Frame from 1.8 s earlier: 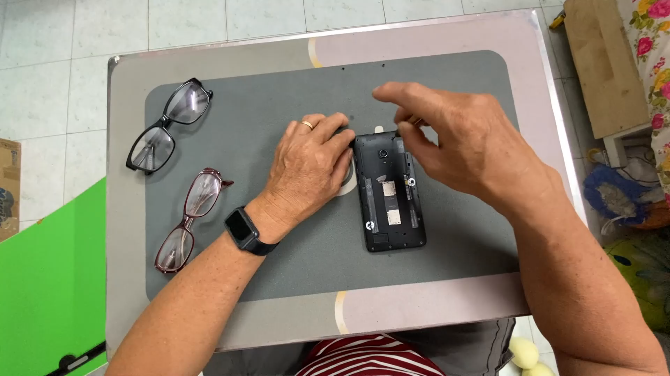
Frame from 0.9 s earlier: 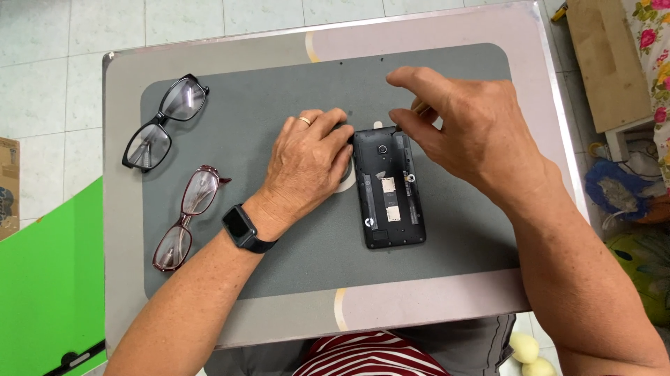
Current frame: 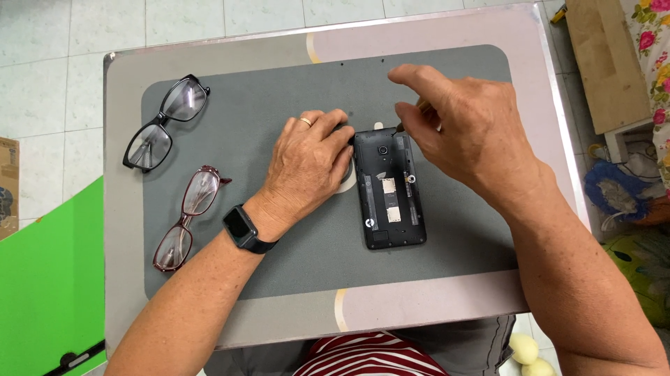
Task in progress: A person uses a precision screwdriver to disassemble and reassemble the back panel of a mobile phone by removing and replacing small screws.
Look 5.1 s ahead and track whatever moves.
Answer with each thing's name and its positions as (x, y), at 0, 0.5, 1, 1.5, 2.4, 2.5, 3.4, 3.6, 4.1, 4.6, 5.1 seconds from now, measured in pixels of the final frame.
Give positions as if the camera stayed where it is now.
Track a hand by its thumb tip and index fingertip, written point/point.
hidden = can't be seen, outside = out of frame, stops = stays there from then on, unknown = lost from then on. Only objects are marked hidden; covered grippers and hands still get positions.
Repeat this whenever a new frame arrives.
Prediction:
right hand: (407, 103)/(397, 78) (402, 115)/(391, 75) (406, 105)/(393, 79) (395, 118)/(383, 83) (410, 113)/(380, 88) (390, 117)/(387, 79) (414, 110)/(393, 82) (390, 120)/(386, 80) (404, 107)/(402, 74) (413, 103)/(402, 70) (423, 113)/(396, 70)

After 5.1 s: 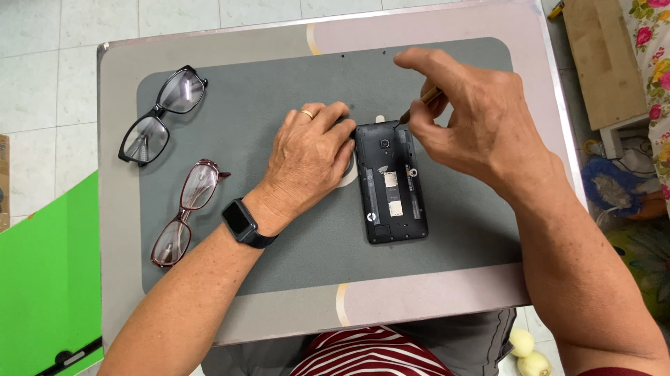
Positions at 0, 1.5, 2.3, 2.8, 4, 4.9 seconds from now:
brass precision screwdriver: (430, 97) (424, 52) (457, 108) (472, 86) (397, 149) (378, 146)
tiny black screw: (396, 128) (373, 63) (366, 62) stops
left hand: (350, 141)/(350, 125) (372, 66)/(378, 56) (357, 61)/(363, 61) (344, 117)/(355, 114) (354, 128)/(350, 136) (351, 126)/(344, 140)
right hand: (426, 105)/(400, 61) (440, 41)/(439, 12) (479, 62)/(468, 41) (461, 83)/(468, 52) (375, 141)/(376, 117) (353, 135)/(360, 141)

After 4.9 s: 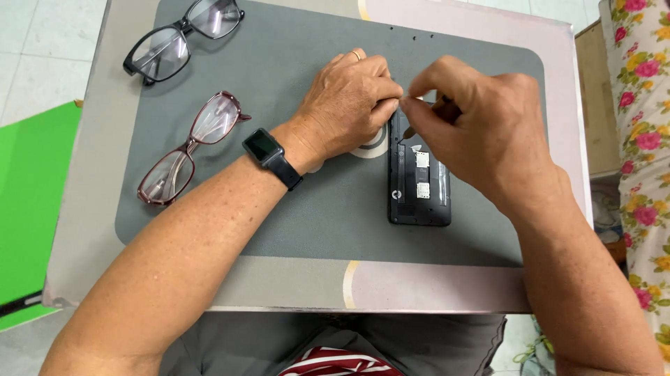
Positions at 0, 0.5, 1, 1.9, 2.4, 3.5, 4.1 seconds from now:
brass precision screwdriver: (438, 110) (446, 110) (446, 108) (441, 114) (448, 113) (448, 120) (446, 119)
left hand: (393, 96)/(381, 111) (397, 99)/(383, 110) (401, 104)/(391, 108) (400, 104)/(394, 108) (399, 101)/(390, 110) (399, 105)/(397, 104) (400, 106)/(391, 106)
right hand: (410, 94)/(420, 99) (434, 109)/(415, 75) (429, 106)/(419, 75) (438, 118)/(414, 72) (423, 110)/(423, 73) (432, 104)/(423, 95) (447, 127)/(421, 81)

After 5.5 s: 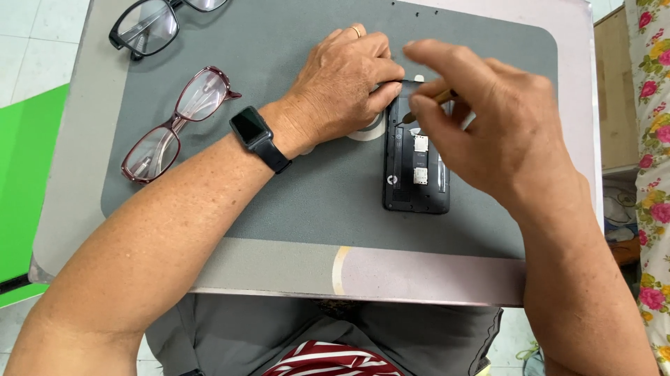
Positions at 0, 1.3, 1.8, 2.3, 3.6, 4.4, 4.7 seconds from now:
brass precision screwdriver: (440, 99) (442, 97) (441, 94) (439, 97) (432, 88) (427, 86) (438, 85)
left hand: (398, 82)/(385, 89) (399, 83)/(393, 86) (398, 83)/(387, 89) (398, 84)/(387, 88) (386, 80)/(381, 82) (387, 76)/(382, 83) (384, 80)/(377, 85)
right hand: (429, 97)/(412, 57) (412, 93)/(418, 51) (426, 98)/(414, 47) (434, 102)/(412, 47) (428, 99)/(396, 53) (421, 82)/(422, 84) (416, 80)/(402, 63)

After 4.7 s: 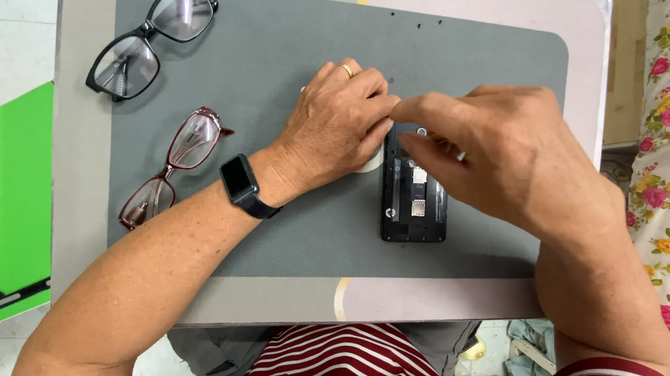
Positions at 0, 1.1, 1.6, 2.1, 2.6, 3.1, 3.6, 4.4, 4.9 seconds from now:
right hand: (416, 130)/(401, 116) (415, 139)/(382, 120) (406, 135)/(388, 112) (417, 153)/(375, 132) (408, 136)/(384, 116) (416, 136)/(393, 114) (436, 139)/(388, 117) (439, 132)/(389, 108) (411, 132)/(394, 106)

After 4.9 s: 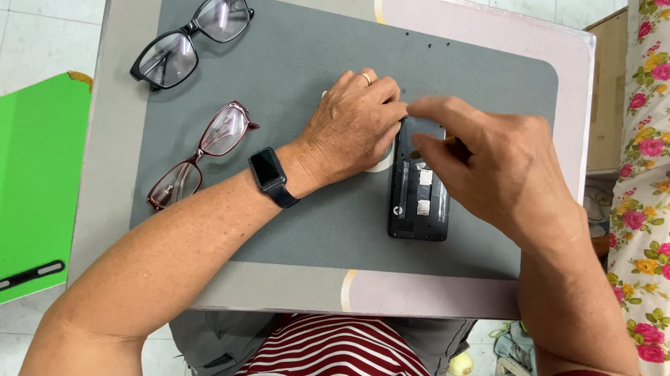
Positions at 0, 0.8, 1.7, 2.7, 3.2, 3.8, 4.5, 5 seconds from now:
brass precision screwdriver: (446, 144) (448, 144) (449, 143) (459, 143) (492, 82) (467, 57) (464, 60) (476, 64)
tiny black screw: hidden hidden (406, 160) (409, 158) (431, 83) (414, 53) hidden hidden
left hand: (394, 114)/(386, 123) (396, 115)/(389, 122) (395, 115)/(391, 122) (397, 114)/(392, 121) (385, 104)/(401, 91) (391, 64)/(402, 50) (410, 52)/(412, 57) (408, 50)/(403, 64)
right hand: (425, 135)/(411, 111) (422, 136)/(432, 100) (441, 149)/(431, 92) (461, 148)/(448, 90) (499, 72)/(534, 27) (482, 54)/(502, 15) (473, 51)/(492, 25) (490, 53)/(488, 61)

